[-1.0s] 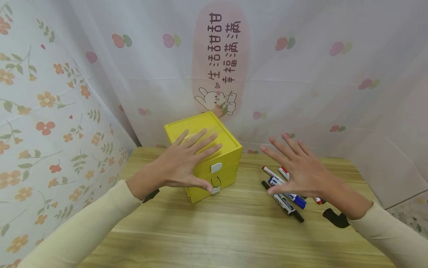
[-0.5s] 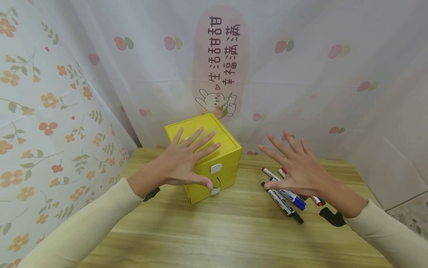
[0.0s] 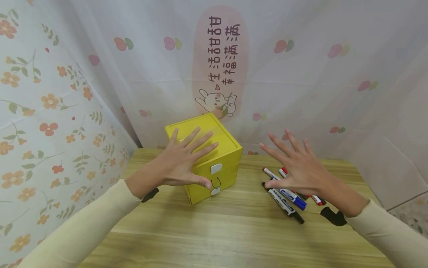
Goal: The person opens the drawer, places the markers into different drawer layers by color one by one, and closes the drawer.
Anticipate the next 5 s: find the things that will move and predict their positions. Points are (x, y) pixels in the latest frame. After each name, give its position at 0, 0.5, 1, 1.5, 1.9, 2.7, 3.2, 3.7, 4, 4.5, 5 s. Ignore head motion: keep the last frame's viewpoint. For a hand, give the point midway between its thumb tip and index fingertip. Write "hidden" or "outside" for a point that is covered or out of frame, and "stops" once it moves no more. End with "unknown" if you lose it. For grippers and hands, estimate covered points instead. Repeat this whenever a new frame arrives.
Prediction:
left hand: (217, 162) (206, 159) (185, 152) (172, 157) (171, 163) (172, 172) (172, 163) (168, 152) (170, 152) (173, 153) (176, 154)
right hand: (265, 164) (272, 161) (283, 160) (290, 162) (290, 167) (289, 173) (288, 172) (264, 172) (247, 174) (237, 172) (238, 174)

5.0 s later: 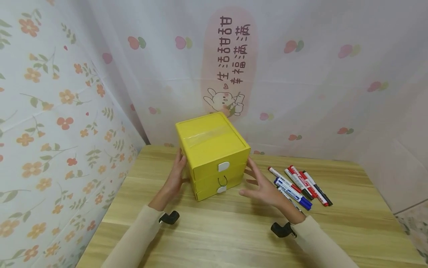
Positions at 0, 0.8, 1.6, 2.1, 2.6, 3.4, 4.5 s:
yellow drawer box: (214, 154) (231, 154) (243, 153) (245, 151) stops
yellow drawer with white handle: (223, 166) (234, 170) (243, 169) stops
left hand: (183, 151) (201, 147) (216, 145) (219, 142) (212, 158) (218, 163) (215, 162)
right hand: (245, 172) (260, 180) (272, 181) (274, 177) (283, 175) (254, 172) (253, 171)

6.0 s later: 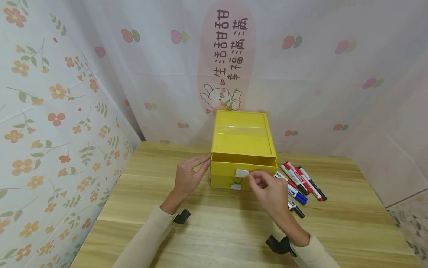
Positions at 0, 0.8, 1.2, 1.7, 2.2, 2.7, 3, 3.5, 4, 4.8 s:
yellow drawer with white handle: (243, 170) (243, 174) (243, 176) (244, 180) (243, 183) stops
right hand: (252, 178) (253, 187) (252, 194) (253, 202) (254, 209) (256, 209) (277, 199) (302, 178) (307, 174) (304, 185)

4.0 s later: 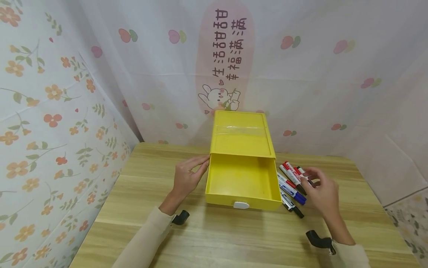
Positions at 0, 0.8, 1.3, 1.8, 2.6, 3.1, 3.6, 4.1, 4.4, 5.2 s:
right hand: (306, 174) (303, 185) (303, 188) (303, 188) (304, 186) (303, 186) (303, 186) (304, 183) stops

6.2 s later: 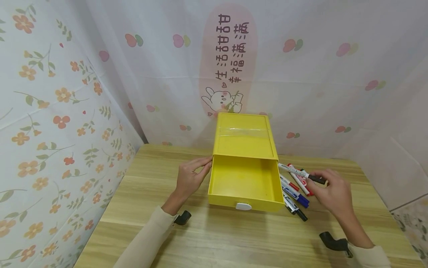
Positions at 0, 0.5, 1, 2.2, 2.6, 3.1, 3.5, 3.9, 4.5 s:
white marker with black cap: (302, 173) (306, 171) (310, 168) (284, 161) (265, 159) (246, 161) (238, 163) (234, 166) (231, 174)
right hand: (312, 180) (318, 177) (322, 175) (296, 165) (276, 162) (256, 162) (247, 162) (245, 165) (250, 181)

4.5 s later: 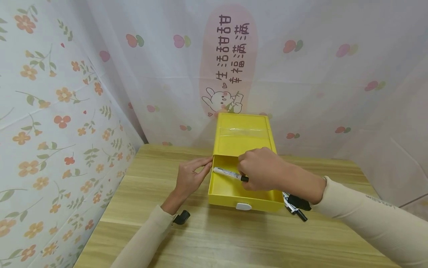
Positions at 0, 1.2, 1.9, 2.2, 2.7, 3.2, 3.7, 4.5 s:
white marker with black cap: (231, 174) (228, 183) stops
right hand: (250, 181) (246, 194) (254, 173) (273, 169) (294, 172) (310, 173) (317, 180) (322, 188)

